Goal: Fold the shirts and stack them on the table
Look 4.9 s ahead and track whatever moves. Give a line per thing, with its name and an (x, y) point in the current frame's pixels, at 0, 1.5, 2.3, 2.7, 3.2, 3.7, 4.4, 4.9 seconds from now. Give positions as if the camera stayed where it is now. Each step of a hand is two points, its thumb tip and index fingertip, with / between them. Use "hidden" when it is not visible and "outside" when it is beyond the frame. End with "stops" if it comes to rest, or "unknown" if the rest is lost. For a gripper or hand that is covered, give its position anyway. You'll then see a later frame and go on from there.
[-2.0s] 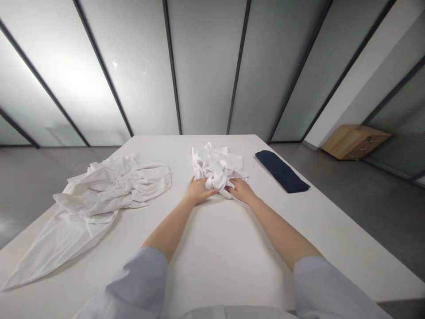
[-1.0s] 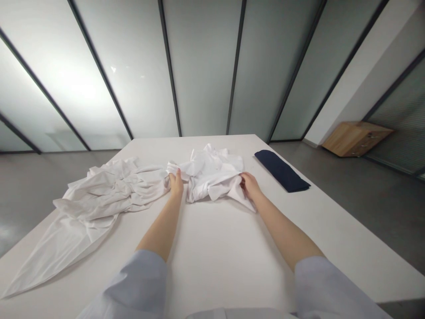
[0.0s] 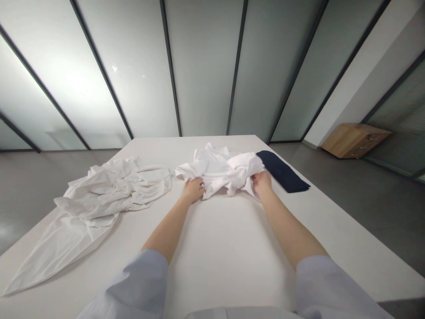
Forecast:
left hand: (202, 188)/(204, 184) (195, 170)/(197, 170) (191, 174)/(190, 172) (206, 190)/(205, 179) (202, 181)/(197, 177) (199, 185)/(201, 183) (210, 189)/(209, 191) (205, 185)/(204, 179)
right hand: (255, 169)/(254, 169) (238, 174)/(231, 176) (255, 171)/(254, 173) (227, 190)/(225, 185) (242, 180)/(241, 177) (235, 183)/(235, 180) (229, 186)/(228, 183) (234, 183)/(233, 183)

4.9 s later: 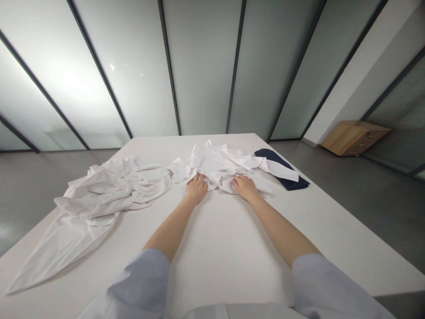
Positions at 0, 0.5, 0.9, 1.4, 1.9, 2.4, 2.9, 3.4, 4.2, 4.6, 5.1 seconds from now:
white button-up shirt: (218, 168) (218, 173) (218, 179) (218, 181) (217, 182) (218, 184) (216, 182) stops
left hand: (205, 184)/(203, 178) (205, 182)/(205, 180) (202, 180)/(198, 181) (208, 192)/(201, 184) (202, 182)/(200, 176) (203, 186)/(196, 174) (202, 186)/(195, 174) (195, 180)/(193, 178) (202, 183)/(194, 173) (202, 186)/(195, 176) (213, 221)/(211, 209)
right hand: (234, 181)/(233, 182) (232, 184)/(231, 178) (235, 179)/(235, 181) (228, 188)/(230, 183) (228, 185)/(229, 177) (238, 174)/(237, 176) (235, 172)/(235, 169) (237, 173)/(237, 171) (226, 179)/(230, 172) (229, 183)/(233, 177) (218, 213)/(227, 208)

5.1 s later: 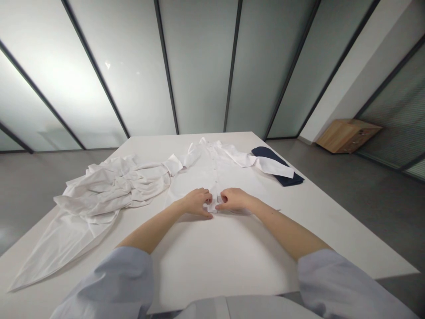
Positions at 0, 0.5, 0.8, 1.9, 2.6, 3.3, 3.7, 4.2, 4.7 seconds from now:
white button-up shirt: (215, 177) (215, 177) (215, 177) (216, 179) (215, 179) (216, 185) (218, 195) (217, 205) (216, 211)
left hand: (211, 217)/(209, 205) (213, 216)/(216, 204) (211, 209)/(215, 209) (215, 212)/(220, 214) (206, 183)/(201, 174) (208, 190)/(201, 182) (209, 181)/(204, 176) (208, 187)/(203, 179) (212, 185)/(209, 177)
right hand: (216, 209)/(225, 204) (228, 208)/(228, 208) (225, 208)/(226, 209) (227, 209)/(226, 211) (225, 186)/(224, 179) (226, 196)/(227, 185) (224, 181)/(223, 175) (224, 187)/(224, 178) (217, 184)/(217, 176)

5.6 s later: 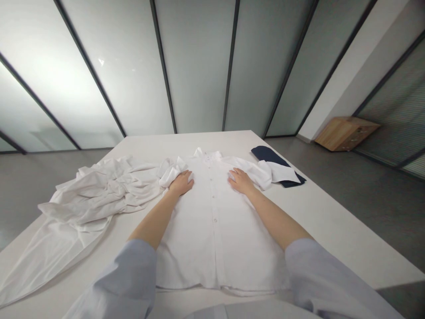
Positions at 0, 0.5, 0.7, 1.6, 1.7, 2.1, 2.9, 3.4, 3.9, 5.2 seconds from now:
left hand: (192, 180)/(191, 172) (188, 178)/(180, 171) (189, 179)/(192, 173) (202, 182)/(192, 174) (201, 182)/(192, 174) (199, 180)/(189, 173) (198, 180)/(187, 173) unknown
right hand: (230, 178)/(229, 172) (234, 176)/(238, 171) (234, 176)/(237, 173) (234, 178)/(233, 177) (235, 177)/(233, 177) (265, 166)/(262, 162) (282, 160)/(282, 157) (230, 171)/(226, 169) (231, 179)/(230, 173) (244, 169)/(241, 169)

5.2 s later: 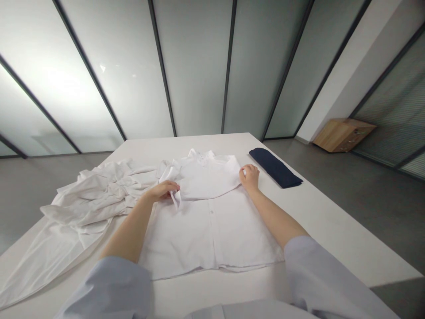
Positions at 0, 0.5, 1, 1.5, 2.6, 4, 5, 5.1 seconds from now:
left hand: (179, 190)/(177, 192) (181, 204)/(186, 198) (174, 210)/(177, 205) (182, 192)/(183, 187) (206, 189)/(200, 180) (185, 175)/(181, 164) (188, 175)/(190, 167) (182, 176)/(180, 165)
right hand: (242, 170)/(240, 171) (241, 171)/(238, 171) (240, 172)/(238, 172) (237, 175)/(235, 174) (229, 177)/(231, 170) (219, 185)/(222, 177) stops

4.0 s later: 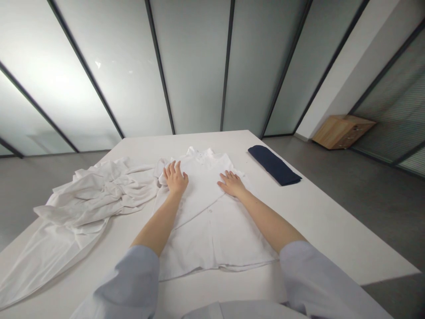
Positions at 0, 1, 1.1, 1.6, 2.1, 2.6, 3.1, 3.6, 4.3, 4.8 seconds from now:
left hand: (183, 174)/(179, 162) (186, 173)/(188, 165) (180, 174)/(178, 163) (177, 169)/(178, 166) (187, 166)/(203, 173) (185, 170)/(187, 176) (199, 183)/(199, 188) (191, 182)/(194, 177) (177, 172)/(177, 172) (165, 164)/(165, 163)
right hand: (218, 183)/(220, 174) (218, 182)/(220, 175) (218, 182)/(220, 175) (219, 183)/(221, 175) (206, 176)/(210, 166) (228, 167)/(229, 172) (232, 163)/(230, 166) (231, 169)/(228, 168) (252, 178)/(255, 175) (243, 197)/(243, 198)

